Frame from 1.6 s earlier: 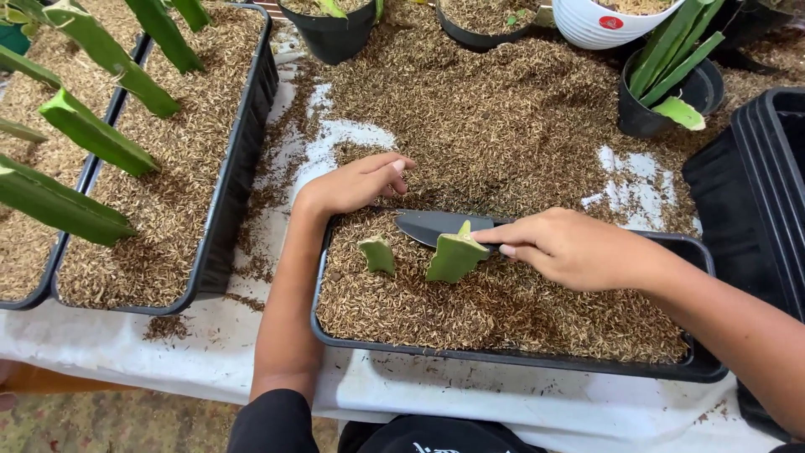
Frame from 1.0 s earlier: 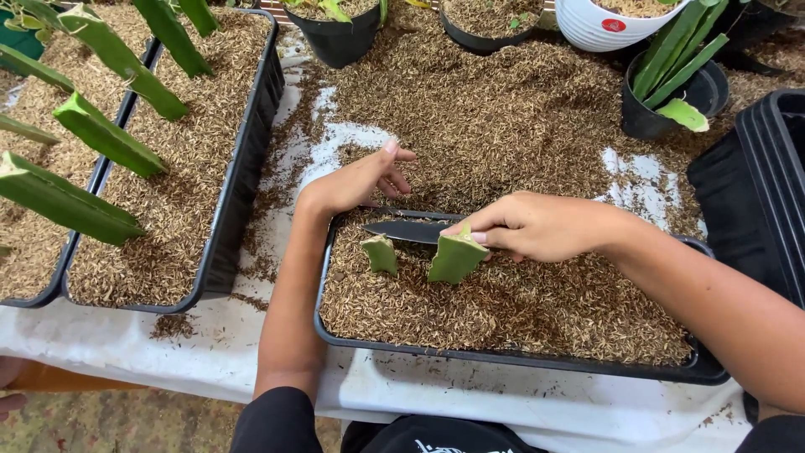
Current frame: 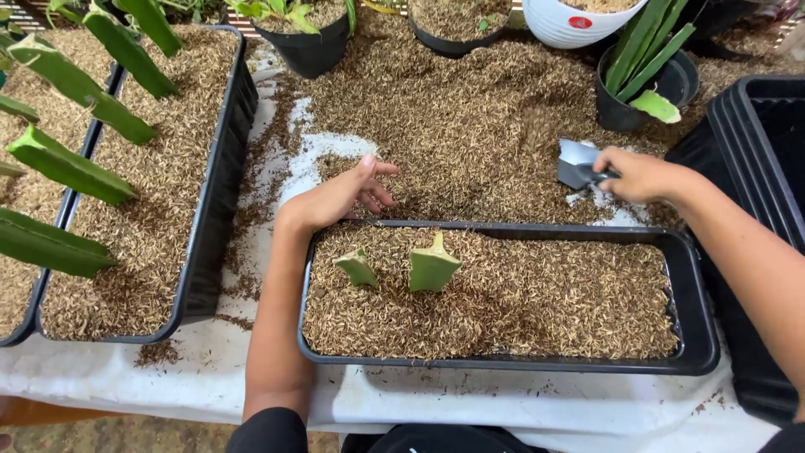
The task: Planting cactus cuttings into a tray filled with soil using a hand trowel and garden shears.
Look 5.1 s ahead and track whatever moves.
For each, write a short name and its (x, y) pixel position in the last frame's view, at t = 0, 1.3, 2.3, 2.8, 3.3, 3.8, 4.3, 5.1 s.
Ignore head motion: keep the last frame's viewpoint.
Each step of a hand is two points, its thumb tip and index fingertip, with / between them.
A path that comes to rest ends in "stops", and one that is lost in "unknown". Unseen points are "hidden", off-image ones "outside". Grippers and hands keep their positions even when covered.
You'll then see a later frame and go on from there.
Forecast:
black hand trowel: (584, 167) (566, 166) (584, 293) (541, 320) (549, 365) (514, 325) (519, 337) (495, 326)
left hand: (370, 156)/(398, 170) (370, 155)/(399, 172) (380, 162)/(387, 214) (431, 164)/(434, 213) (425, 159)/(436, 212) stops
right hand: (607, 188)/(598, 180) (580, 176)/(566, 169) (624, 321)/(612, 308) (590, 343)/(570, 330) (605, 378)/(590, 372) (578, 353)/(535, 321) (583, 352)/(541, 331) (553, 346)/(511, 323)

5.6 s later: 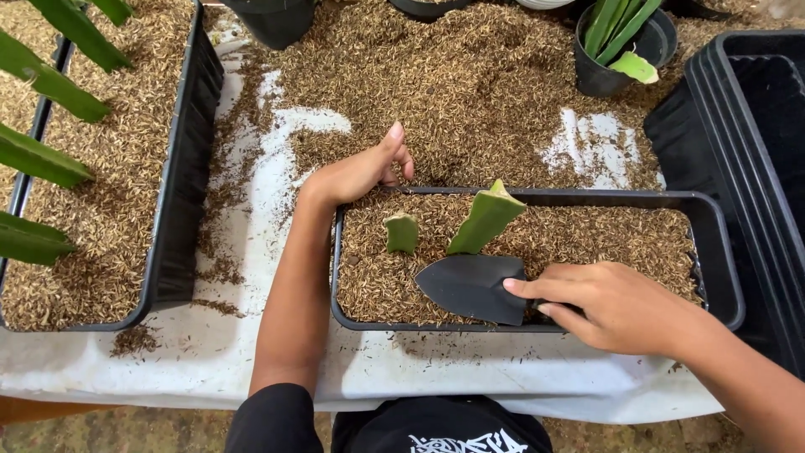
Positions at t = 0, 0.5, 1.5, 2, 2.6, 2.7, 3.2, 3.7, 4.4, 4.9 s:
black hand trowel: (488, 289) (639, 166) (549, 145) (518, 128) (470, 174) (456, 182) (446, 194) (506, 166) (563, 150) (547, 151)
left hand: (395, 129)/(414, 181) (393, 129)/(413, 182) (394, 127)/(409, 181) (392, 128)/(410, 183) (388, 123)/(406, 177) (388, 123)/(406, 176) (389, 123)/(406, 174) (387, 125)/(410, 173) (388, 130)/(398, 180) (376, 125)/(379, 176)
right hand: (549, 307)/(508, 288) (678, 197)/(678, 167) (584, 164)/(572, 149) (562, 156)/(548, 119) (471, 128)/(475, 135) (457, 134)/(459, 141) (448, 145)/(448, 151) (542, 193)/(506, 165) (603, 193)/(579, 155) (588, 177)/(569, 151)

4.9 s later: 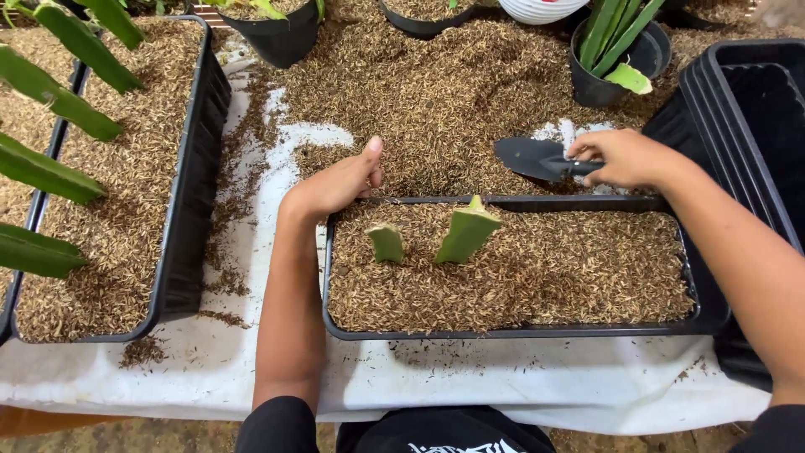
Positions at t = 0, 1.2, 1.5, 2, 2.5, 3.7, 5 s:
left hand: (377, 137)/(380, 187) (316, 136)/(322, 177) (316, 140)/(323, 179) (321, 139)/(329, 171) (321, 140)/(328, 172) (322, 140)/(327, 172) (323, 138)/(325, 164)
right hand: (587, 185)/(568, 160) (465, 255)/(452, 259) (465, 260)/(456, 263) (467, 256)/(451, 258) (463, 260)/(455, 260) (462, 262)/(460, 261) (462, 245)/(463, 254)

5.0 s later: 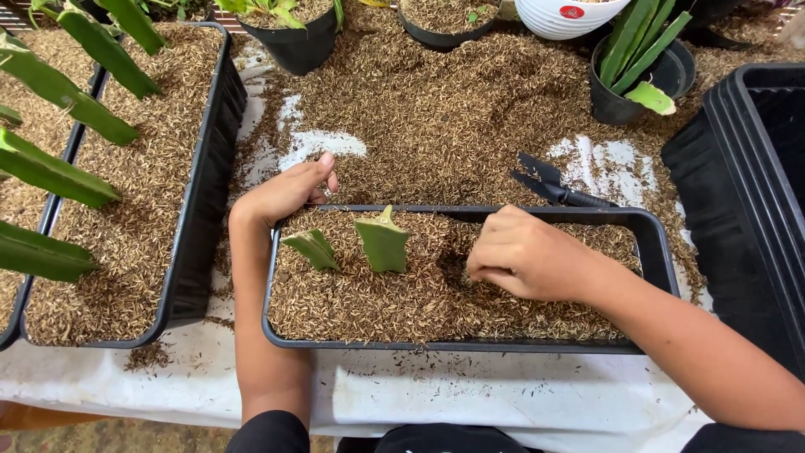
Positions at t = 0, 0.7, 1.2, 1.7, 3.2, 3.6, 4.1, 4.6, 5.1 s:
black hand trowel: (556, 189) (556, 189) (556, 189) (556, 189) (556, 189) (556, 189) (556, 189) (555, 186) (677, 258)
tall green cactus cutting: hidden hidden hidden (644, 51) (478, 240) (481, 239) (484, 243) (479, 241) (478, 236)
left hand: (338, 152)/(339, 175) (333, 153)/(339, 184) (277, 146)/(287, 157) (213, 195)/(228, 184) (433, 298)/(454, 209) (431, 288)/(466, 208) (423, 285)/(461, 209) (419, 283)/(454, 209) (419, 282)/(452, 208)
right hand: (476, 268)/(477, 277) (469, 294)/(485, 291) (617, 116)/(598, 108) (628, 25)/(642, 41) (488, 262)/(485, 255) (490, 267)/(495, 265) (627, 163)/(623, 159) (602, 212)/(591, 206) (681, 274)/(685, 257)

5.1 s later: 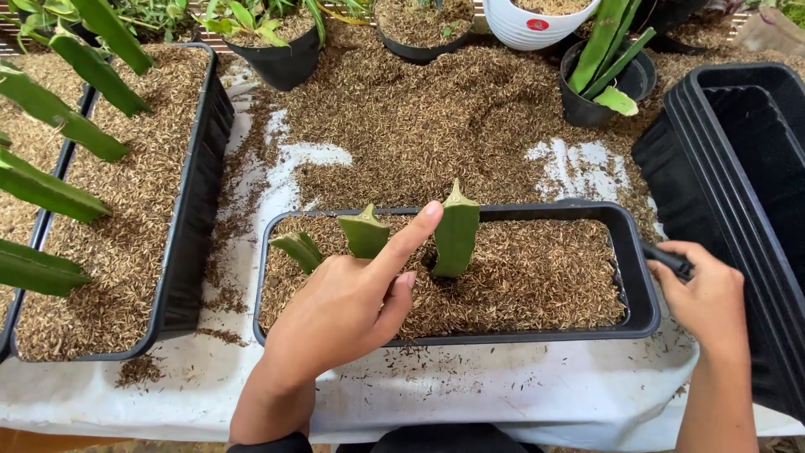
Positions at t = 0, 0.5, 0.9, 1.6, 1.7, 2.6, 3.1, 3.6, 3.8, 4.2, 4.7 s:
black hand trowel: (648, 249) (533, 183) (551, 158) (553, 208) (543, 208) (645, 182) (550, 156) (538, 154) (541, 155) (554, 148) (612, 225)
left hand: (403, 280)/(430, 207) (401, 277)/(429, 204) (404, 279)/(428, 204) (402, 284)/(434, 208) (402, 284)/(434, 209) (402, 286)/(428, 205) (406, 283)/(424, 203) (441, 262)/(422, 203) (442, 254)/(415, 197) (441, 258)/(429, 262) (439, 260)/(422, 266)
right hand: (654, 266)/(657, 249) (563, 193)/(566, 183) (599, 168)/(600, 162) (592, 193)/(590, 179) (581, 196)/(581, 181) (694, 187)/(712, 184) (583, 157)/(591, 153) (567, 153)/(573, 150) (570, 153)/(574, 151) (606, 155)/(608, 155) (687, 210)/(674, 214)

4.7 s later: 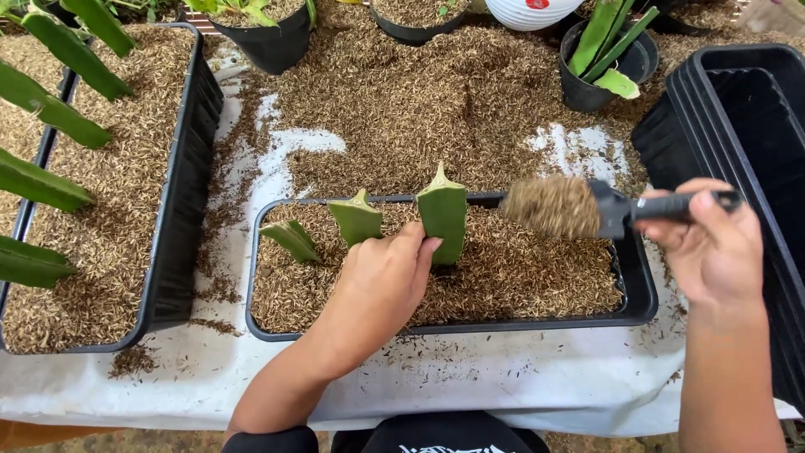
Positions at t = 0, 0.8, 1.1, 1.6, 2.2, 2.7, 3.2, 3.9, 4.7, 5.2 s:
black hand trowel: (610, 209) (596, 272) (687, 195) (706, 144) (510, 292) (495, 279) (576, 208) (494, 166) (526, 242) (491, 272)
right hand: (687, 193)/(673, 198) (678, 272)/(679, 244) (800, 227)/(785, 208) (707, 173)/(660, 163) (496, 282)/(472, 277) (483, 278)/(464, 265) (538, 216)/(531, 207) (475, 184)/(476, 193) (504, 248)/(497, 231) (485, 264)/(464, 267)

